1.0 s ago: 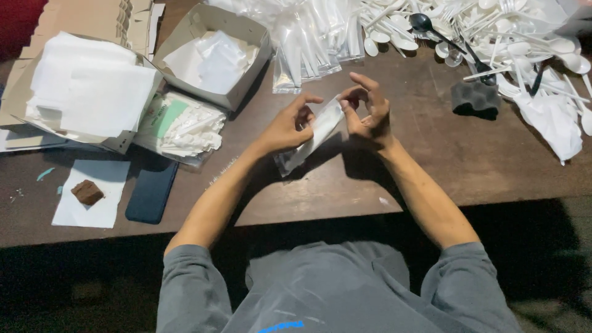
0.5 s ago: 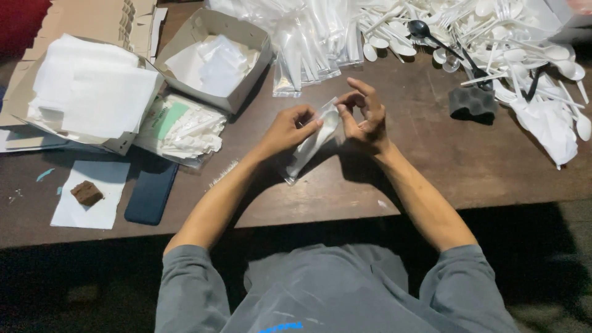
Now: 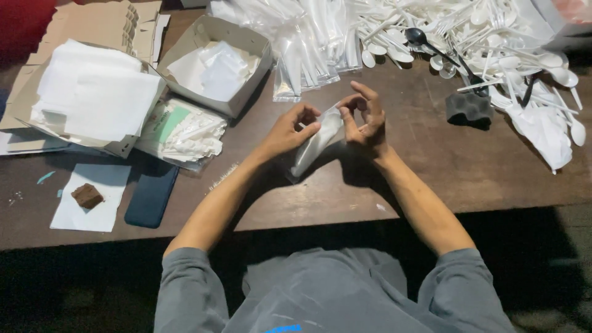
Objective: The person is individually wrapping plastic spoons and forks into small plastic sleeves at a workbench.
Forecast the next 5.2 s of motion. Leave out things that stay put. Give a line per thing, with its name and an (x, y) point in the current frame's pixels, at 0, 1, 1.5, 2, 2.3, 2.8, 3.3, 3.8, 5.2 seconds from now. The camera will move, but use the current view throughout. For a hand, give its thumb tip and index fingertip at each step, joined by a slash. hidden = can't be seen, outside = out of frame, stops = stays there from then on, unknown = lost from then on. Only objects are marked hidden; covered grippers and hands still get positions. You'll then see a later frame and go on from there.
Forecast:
clear plastic sleeve with white cutlery: (317, 140) (327, 123) (317, 126) (301, 106) (309, 108) (312, 77) (272, 15) (251, 1) hidden
left hand: (320, 125)/(319, 112) (321, 123)/(317, 119) (312, 113)/(308, 106) (293, 97)/(287, 99) (298, 94)/(284, 87) (302, 59)/(287, 50) (281, 58)/(279, 46) (301, 79)/(292, 71) (122, 133)/(111, 118)
right hand: (343, 107)/(354, 81) (335, 102)/(362, 71) (316, 124)/(313, 103) (317, 122)/(318, 103) (321, 124)/(319, 110) (326, 93)/(326, 87) (282, 18)/(279, 11) (260, 15)/(259, 10) (147, 107)/(132, 94)

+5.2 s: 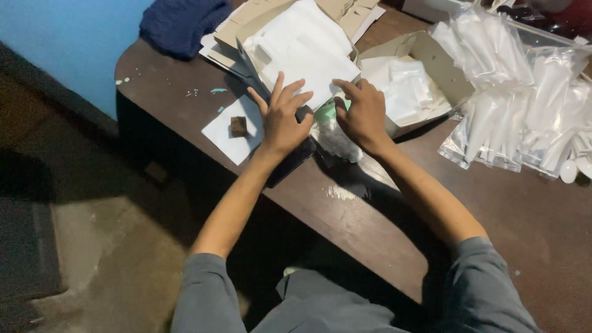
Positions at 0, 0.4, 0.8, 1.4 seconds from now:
white paper napkin: (311, 78) (310, 74) (317, 79) (355, 35)
left hand: (308, 112)/(311, 96) (307, 105)/(307, 99) (291, 71)/(290, 71) (339, 3)/(340, 0)
right hand: (338, 100)/(336, 84) (338, 92)/(335, 87) (345, 88)/(342, 85) (383, 72)/(427, 25)

